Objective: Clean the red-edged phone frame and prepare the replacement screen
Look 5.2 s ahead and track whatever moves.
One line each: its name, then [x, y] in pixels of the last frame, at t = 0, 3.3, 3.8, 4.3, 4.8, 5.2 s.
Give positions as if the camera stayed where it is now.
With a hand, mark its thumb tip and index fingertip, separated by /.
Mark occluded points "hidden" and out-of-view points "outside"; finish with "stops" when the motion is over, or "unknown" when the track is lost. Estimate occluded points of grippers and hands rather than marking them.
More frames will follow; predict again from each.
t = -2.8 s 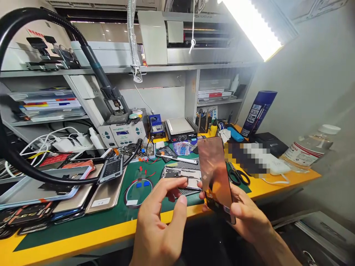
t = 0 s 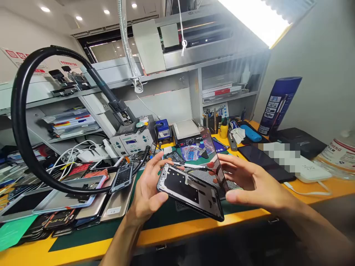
replacement OLED screen with copper back and printed film: [214, 163] [182, 217] [173, 225] [179, 218] [184, 217] [181, 216]
phone frame with exposed interior: [190, 192] [178, 224] [174, 229] [179, 224] [183, 224] [181, 222]
left hand: [169, 193]/[164, 154] [155, 238]/[159, 174] [151, 243]/[159, 178] [151, 210]/[162, 176] [153, 203]/[162, 178] [151, 202]/[160, 179]
right hand: [226, 196]/[212, 156] [215, 245]/[188, 208] unknown

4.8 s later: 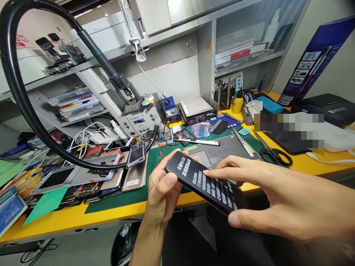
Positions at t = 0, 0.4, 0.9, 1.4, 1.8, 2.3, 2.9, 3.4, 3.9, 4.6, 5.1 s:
replacement OLED screen with copper back and printed film: [206, 184] [204, 183] [205, 184] [195, 189] [190, 204] [194, 186] [196, 194] [201, 201] [206, 207] [204, 209] [203, 207]
phone frame with exposed interior: [205, 190] [202, 189] [203, 190] [193, 194] [193, 192] [193, 189] [195, 195] [201, 201] [206, 207] [204, 209] [197, 200]
left hand: [174, 172]/[179, 151] [172, 171]/[177, 152] [171, 170]/[176, 153] [155, 172]/[170, 154] [149, 174]/[172, 155] [184, 170]/[187, 167] [192, 181]/[190, 171] [204, 187]/[202, 174] [193, 181]/[201, 168] [191, 183]/[207, 183] [180, 172]/[192, 172]
right hand: [231, 216]/[207, 176] [230, 214]/[206, 175] [233, 233]/[203, 172] [229, 211]/[204, 163] [214, 212]/[195, 208] [212, 202]/[197, 186] [212, 195]/[208, 183] [207, 179]/[203, 174] [212, 176]/[208, 169] [214, 179]/[208, 173] [206, 182]/[200, 172]

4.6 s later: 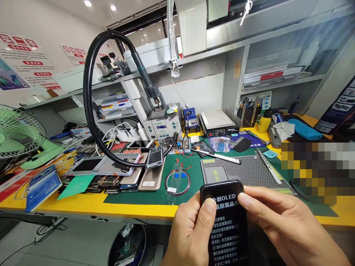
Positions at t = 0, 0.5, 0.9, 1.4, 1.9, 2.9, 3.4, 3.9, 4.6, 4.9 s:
replacement OLED screen with copper back and printed film: [225, 228] [224, 226] [215, 210] [209, 198] [208, 193] [197, 186] [196, 190] [199, 191] [202, 194] [203, 193]
phone frame with exposed interior: [225, 228] [218, 216] [213, 209] [208, 201] [207, 195] [195, 191] [195, 195] [198, 197] [200, 200] [201, 199]
left hand: [216, 197]/[229, 201] [203, 183]/[213, 186] [196, 172]/[206, 173] [189, 166]/[197, 165] [191, 175]/[210, 170] [199, 188]/[197, 174] [202, 193]/[193, 176] [201, 196]/[190, 177] [202, 200]/[190, 178] [203, 202]/[194, 182]
right hand: [238, 199]/[229, 191] [230, 199]/[222, 188] [223, 189]/[216, 191] [228, 210]/[236, 235] [231, 206]/[236, 230] [234, 235]/[236, 214] [238, 222]/[234, 218] [238, 226]/[237, 211] [237, 226]/[235, 208] [241, 226]/[236, 218]

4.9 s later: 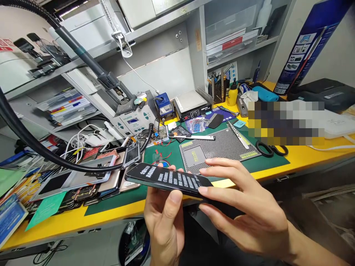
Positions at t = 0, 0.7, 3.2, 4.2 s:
replacement OLED screen with copper back and printed film: [172, 180] [177, 183] [182, 199] [189, 206]
phone frame with exposed interior: [171, 186] [176, 192] [180, 209] [186, 213]
left hand: [172, 189]/[165, 171] [181, 196]/[165, 172] unknown
right hand: [210, 200]/[202, 194] [207, 202]/[195, 195] [186, 214]/[168, 177] [191, 208]/[168, 174]

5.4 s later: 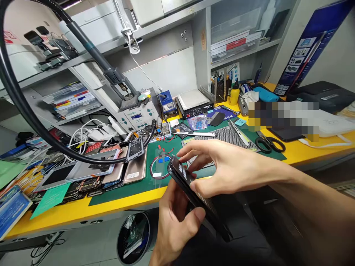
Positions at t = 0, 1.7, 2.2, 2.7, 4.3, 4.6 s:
replacement OLED screen with copper back and printed film: [199, 195] [201, 212] [197, 213] [192, 214] [181, 188] [179, 191]
phone frame with exposed interior: [196, 200] [200, 213] [195, 214] [195, 215] [178, 192] [176, 196]
left hand: [203, 208]/[188, 167] [186, 255]/[215, 207] [183, 249]/[209, 200] [177, 255]/[187, 195] [192, 219]/[173, 172] [195, 223]/[173, 172]
right hand: [195, 189]/[177, 162] [183, 195]/[185, 193] [191, 197]/[190, 197] [206, 209]/[192, 194] [177, 189]/[164, 152] [171, 192]/[162, 160]

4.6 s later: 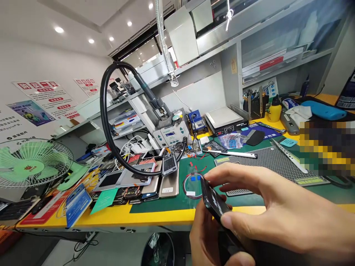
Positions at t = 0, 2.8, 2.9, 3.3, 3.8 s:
replacement OLED screen with copper back and printed film: [225, 218] [242, 229] [239, 227] [230, 220] [233, 223]
phone frame with exposed interior: [222, 222] [241, 230] [239, 228] hidden hidden
right hand: [222, 217]/[206, 181] [223, 193]/[218, 189] [224, 194]/[217, 185] [227, 199]/[221, 207] [231, 186]/[229, 206]

